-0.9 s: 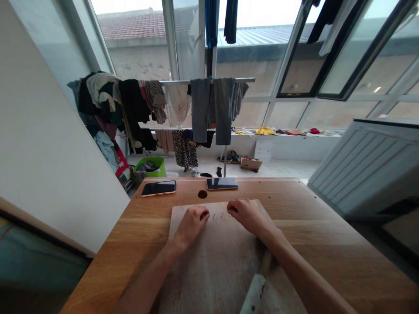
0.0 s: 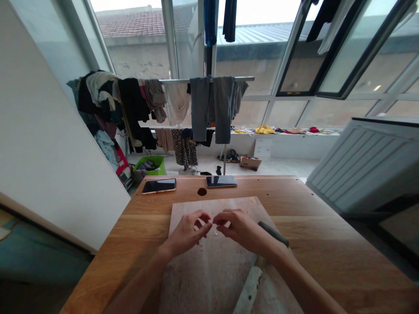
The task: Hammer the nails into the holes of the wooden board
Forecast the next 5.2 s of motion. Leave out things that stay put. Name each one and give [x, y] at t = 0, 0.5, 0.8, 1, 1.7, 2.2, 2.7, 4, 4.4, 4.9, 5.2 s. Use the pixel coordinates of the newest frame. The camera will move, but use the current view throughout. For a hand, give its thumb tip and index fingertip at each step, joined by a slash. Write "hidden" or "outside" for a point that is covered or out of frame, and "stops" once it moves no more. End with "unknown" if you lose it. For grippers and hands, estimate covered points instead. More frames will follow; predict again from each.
wooden board: [226, 260] [226, 264] [212, 263] [166, 263] [216, 266] [229, 265] stops
black-headed mallet: [262, 259] [262, 259] [262, 259] [262, 259] [262, 259] [262, 259] [287, 262] [292, 262] [290, 262] [283, 228] [273, 224]
metal nail: hidden [196, 227] [196, 227] [196, 227] [196, 227] [230, 239] [255, 248] [257, 213] [257, 214] [254, 213] [253, 214]
left hand: [214, 224]/[213, 223] [171, 285]/[173, 265] [151, 286]/[156, 267] [107, 267]/[110, 257] [160, 276]/[164, 262] [232, 248]/[230, 225] [246, 243]/[255, 240] [255, 214]/[258, 212] [254, 215]/[258, 213] [253, 214]/[256, 206] [252, 215]/[256, 202]
right hand: [218, 226]/[212, 226] [302, 273]/[293, 260] unknown

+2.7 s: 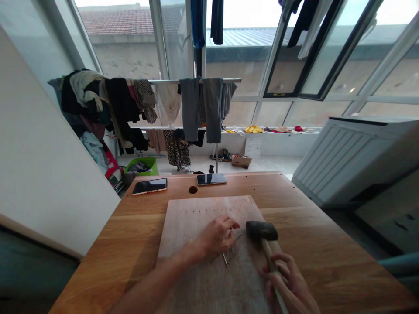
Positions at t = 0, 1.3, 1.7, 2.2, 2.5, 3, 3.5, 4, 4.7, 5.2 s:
black-headed mallet: [266, 248] [275, 248] [272, 247] [264, 217] [255, 213] [265, 225] [266, 232] stops
metal nail: [236, 236] [242, 207] stops
metal nail: [231, 247] [231, 247] [231, 247] [231, 247] [231, 247] [231, 247] hidden hidden [231, 239] [230, 205]
left hand: [233, 235]/[241, 231] [242, 208]/[245, 206] [241, 209]/[245, 207] [240, 209]/[243, 201] [239, 210]/[243, 197] [243, 210]/[239, 193] [231, 258]/[232, 255] [228, 249]/[230, 253] [224, 241]/[233, 244] [233, 205]/[234, 204]
right hand: [270, 268]/[266, 261] [275, 264]/[271, 244] [274, 271]/[272, 245] [264, 231]/[263, 214] [257, 225]/[256, 206] [268, 242]/[269, 222] [269, 248]/[269, 231] stops

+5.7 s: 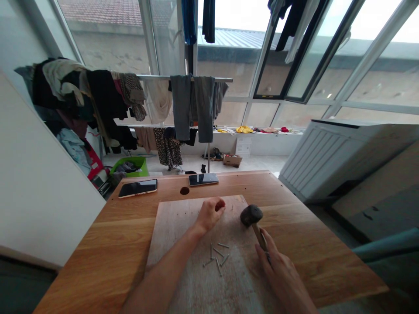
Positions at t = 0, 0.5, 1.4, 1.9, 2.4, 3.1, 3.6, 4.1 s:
black-headed mallet: [257, 233] [243, 218] [254, 241] [254, 240] [253, 240] [233, 221] [230, 223] [240, 234]
metal nail: [223, 245] [223, 245] [223, 245] [216, 223] [211, 208] stops
left hand: [224, 208]/[226, 208] [223, 208]/[225, 203] [224, 218]/[225, 209] [229, 246]/[232, 248] [215, 208]/[216, 209] [213, 210]/[216, 200] [215, 211]/[215, 199] [214, 260]/[217, 260]
right hand: [260, 249]/[259, 229] [243, 229]/[242, 209] [257, 259]/[256, 235] [257, 259]/[256, 234] [257, 256]/[256, 235] [235, 233]/[235, 215] [234, 236]/[233, 217] [244, 250]/[242, 230]

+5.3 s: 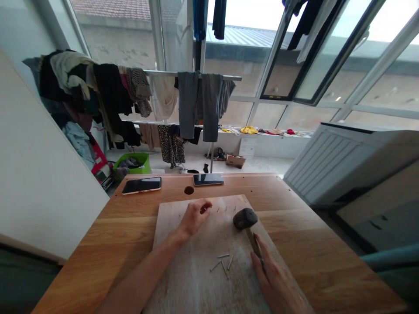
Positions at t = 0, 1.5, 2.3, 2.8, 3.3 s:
black-headed mallet: [251, 237] [245, 237] [246, 238] [245, 237] [220, 221]
metal nail: [223, 256] hidden [201, 208] stops
left hand: [210, 209]/[213, 209] [228, 255]/[228, 247] [201, 208]/[203, 207] [203, 212]/[203, 211] [200, 213]/[204, 204]
right hand: [254, 255]/[255, 234] [248, 253]/[247, 231] [251, 254]/[248, 234] [250, 254]/[248, 233] [224, 236]/[221, 215]

